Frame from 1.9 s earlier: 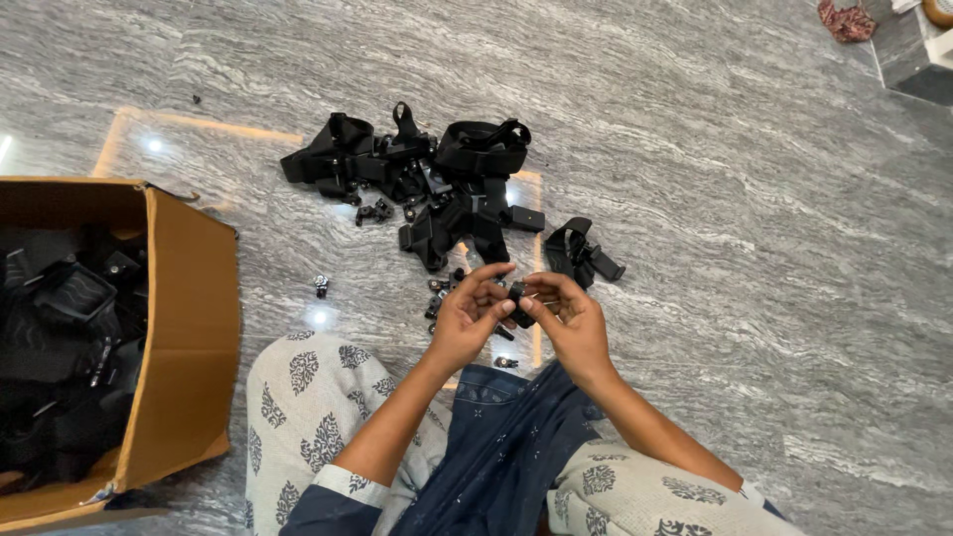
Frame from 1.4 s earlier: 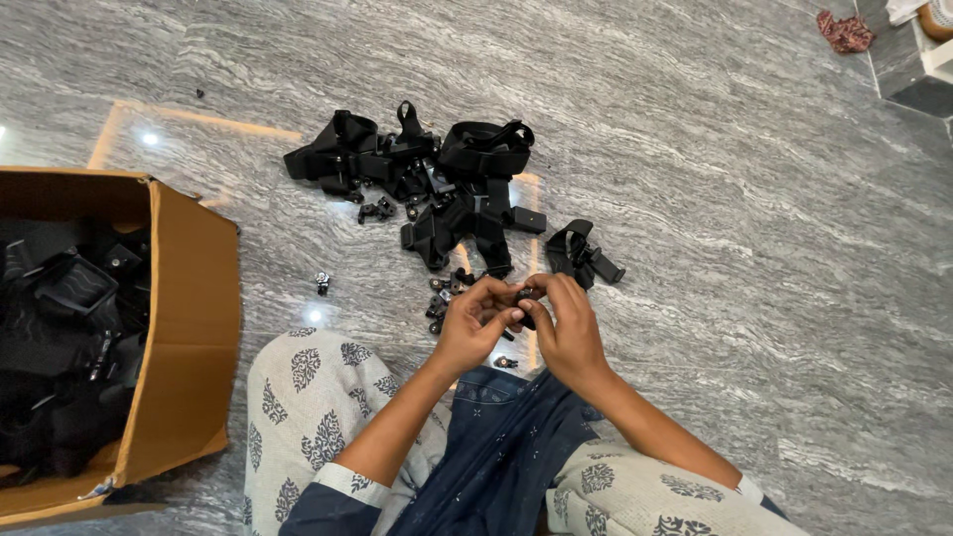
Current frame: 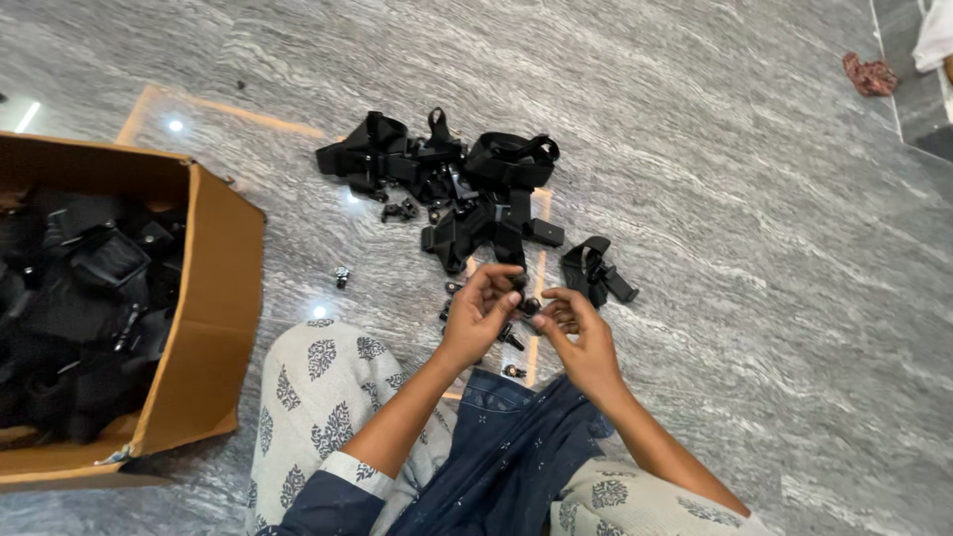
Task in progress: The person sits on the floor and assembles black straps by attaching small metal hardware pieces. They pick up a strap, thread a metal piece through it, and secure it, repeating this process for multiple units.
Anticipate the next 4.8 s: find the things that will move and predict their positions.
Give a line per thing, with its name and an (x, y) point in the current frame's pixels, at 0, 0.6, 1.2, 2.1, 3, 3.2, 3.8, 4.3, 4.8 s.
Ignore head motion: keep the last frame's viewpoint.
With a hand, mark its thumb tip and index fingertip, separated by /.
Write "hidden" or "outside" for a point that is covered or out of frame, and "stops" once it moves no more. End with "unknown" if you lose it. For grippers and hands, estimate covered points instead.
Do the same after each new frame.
black phone holder clip: (539, 316) (531, 317) (525, 322) (522, 331) (542, 318) (543, 316) (538, 318) (532, 321) (540, 314)
black mount adapter with thumbscrew: (523, 295) (335, 231) hidden hidden hidden hidden hidden hidden hidden
small black mount adapter: (341, 277) (341, 277) (341, 277) (430, 268) (532, 307) (534, 304) (528, 309) (523, 310) (531, 304)
left hand: (518, 295)/(517, 268) (347, 245)/(323, 218) (177, 251)/(91, 218) (429, 277)/(434, 259) (525, 319)/(527, 297) (526, 312)/(530, 293) (521, 301)/(526, 298) (515, 297)/(520, 305) (531, 307)/(529, 298)
right hand: (536, 319)/(543, 296) (539, 326)/(541, 314) (534, 330)/(533, 319) (527, 337)/(524, 327) (534, 322)/(537, 299) (535, 319)/(538, 296) (527, 326)/(534, 301) (525, 331)/(528, 304) (532, 322)/(537, 302)

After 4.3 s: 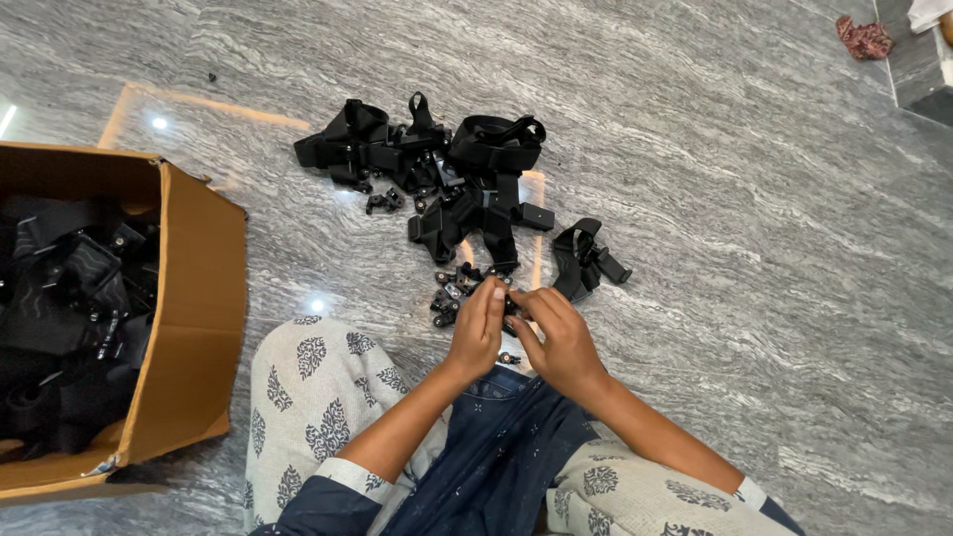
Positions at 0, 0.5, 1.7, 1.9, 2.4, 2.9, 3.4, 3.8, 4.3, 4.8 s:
left hand: (500, 288)/(506, 295) (516, 298)/(514, 288) (512, 295)/(509, 282) (513, 298)/(507, 282) (514, 298)/(512, 293) (508, 292)/(507, 303) (520, 302)/(520, 286) (510, 295)/(516, 288) (510, 287)/(516, 296) (507, 286)/(519, 305)
right hand: (510, 322)/(512, 294) (518, 312)/(522, 291) (517, 313)/(522, 287) (511, 319)/(520, 300) (515, 323)/(522, 313) stops

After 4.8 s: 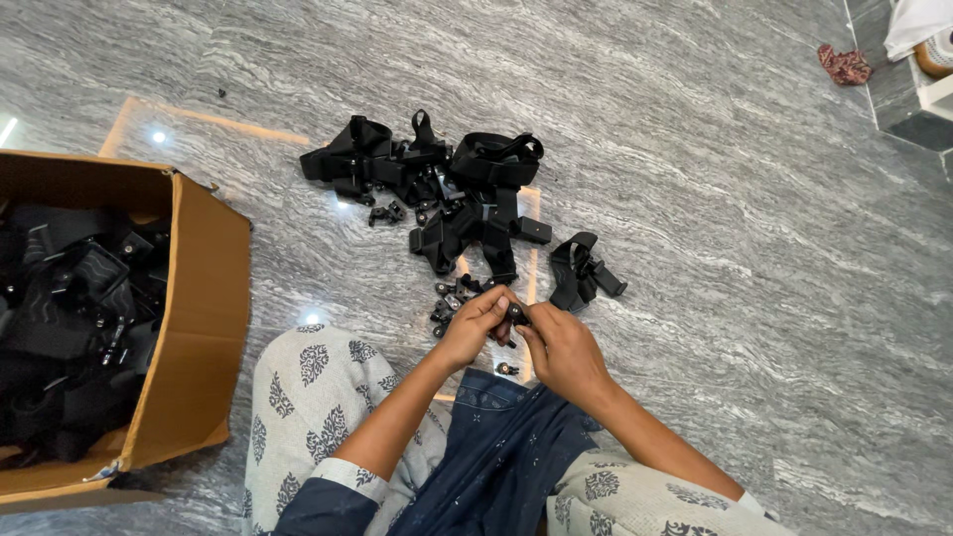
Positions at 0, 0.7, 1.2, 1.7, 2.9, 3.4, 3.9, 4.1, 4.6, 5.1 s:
left hand: (505, 296)/(517, 314) (517, 305)/(522, 293) (506, 307)/(512, 291) (495, 311)/(509, 288) (504, 297)/(514, 293) (514, 304)/(519, 287) (515, 305)/(521, 290) (516, 307)/(521, 294) (514, 302)/(514, 300) (501, 290)/(497, 309)

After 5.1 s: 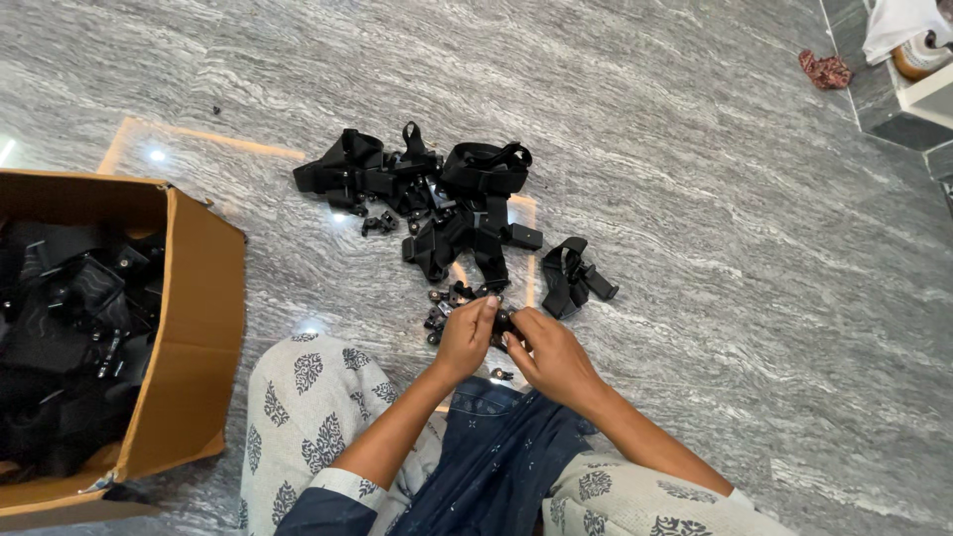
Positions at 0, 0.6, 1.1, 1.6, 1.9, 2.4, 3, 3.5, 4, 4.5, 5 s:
black phone holder clip: (508, 325) (514, 318) (512, 321) (513, 322) (510, 319) (528, 310) (522, 317) stops
left hand: (494, 297)/(492, 316) (506, 311)/(512, 303) (501, 307)/(510, 305) (500, 308)/(505, 308) (484, 290)/(494, 302) (518, 319)/(512, 304) stops
right hand: (506, 338)/(516, 333) (511, 328)/(523, 330) (507, 332)/(520, 331) (507, 333)/(519, 334) (509, 331)/(525, 338) (525, 310)/(529, 300) (521, 314)/(524, 301) (524, 310)/(525, 302) (520, 319)/(520, 303) (522, 312)/(520, 319) (524, 318)/(523, 297)

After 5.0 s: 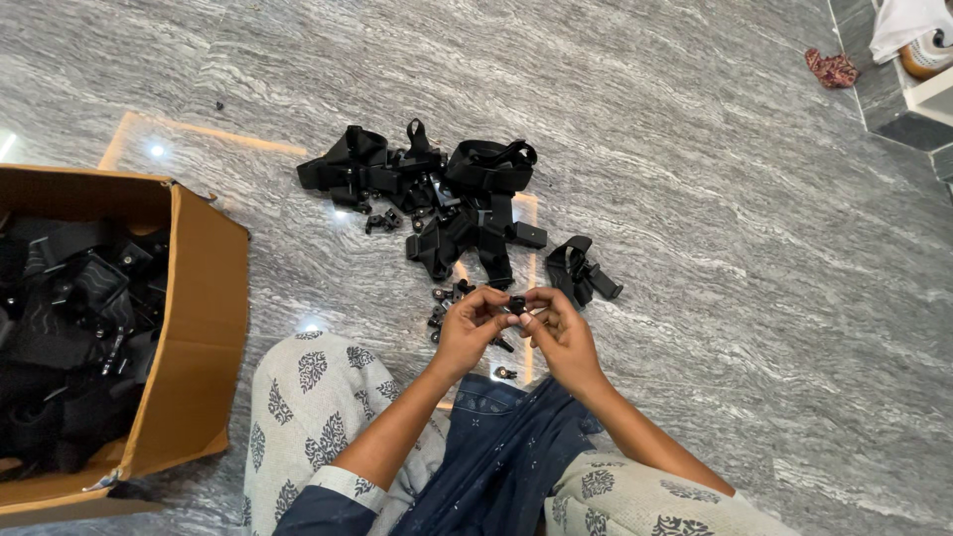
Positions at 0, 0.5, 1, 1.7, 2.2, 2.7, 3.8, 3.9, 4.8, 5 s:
small black mount adapter: (517, 304) (512, 298) (514, 301) (500, 290) (506, 295) (510, 294) (524, 305) (522, 305) (514, 298) (514, 301)
right hand: (525, 318)/(525, 297) (521, 318)/(524, 297) (519, 322)/(523, 303) (517, 323)/(518, 314) (510, 328)/(511, 309) (519, 321)/(519, 305) (533, 312)/(523, 322) (532, 314)/(523, 322) (521, 318)/(524, 307) (519, 318)/(522, 307)

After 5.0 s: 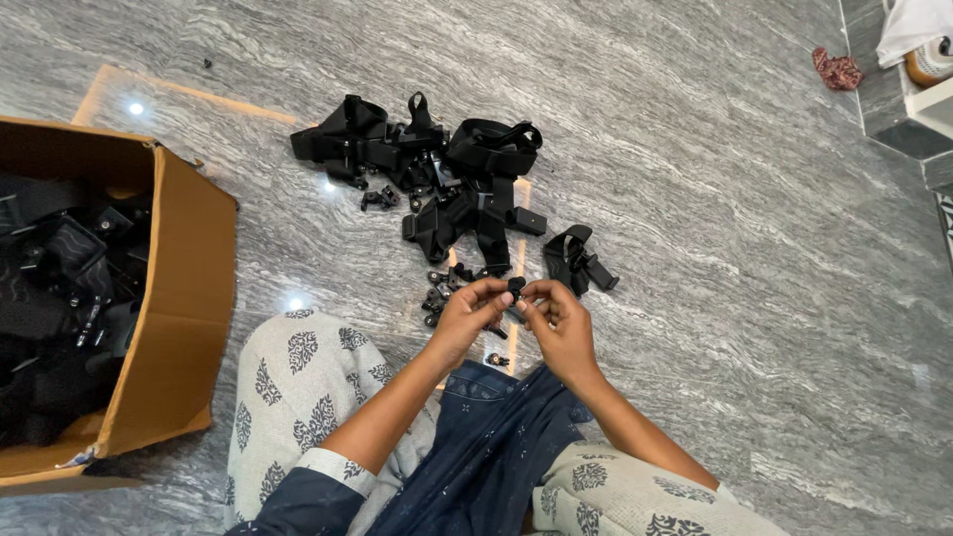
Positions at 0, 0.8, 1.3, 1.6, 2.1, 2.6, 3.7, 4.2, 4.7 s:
small black mount adapter: (515, 286) (517, 298) (465, 259) hidden hidden hidden hidden hidden hidden
left hand: (508, 297)/(513, 290) (517, 313)/(514, 295) (466, 267)/(465, 259) (495, 301)/(497, 286) (483, 299)/(487, 289) (498, 288)/(500, 274) (496, 286)/(499, 274) (499, 284)/(492, 280) (516, 301)/(517, 297)
right hand: (520, 304)/(524, 293) (526, 307)/(524, 300) (521, 310)/(522, 310) (520, 314)/(519, 315) (523, 312)/(522, 315) (523, 314)/(532, 282) (537, 296)/(534, 292) (534, 299)/(528, 298) (531, 299)/(534, 292)

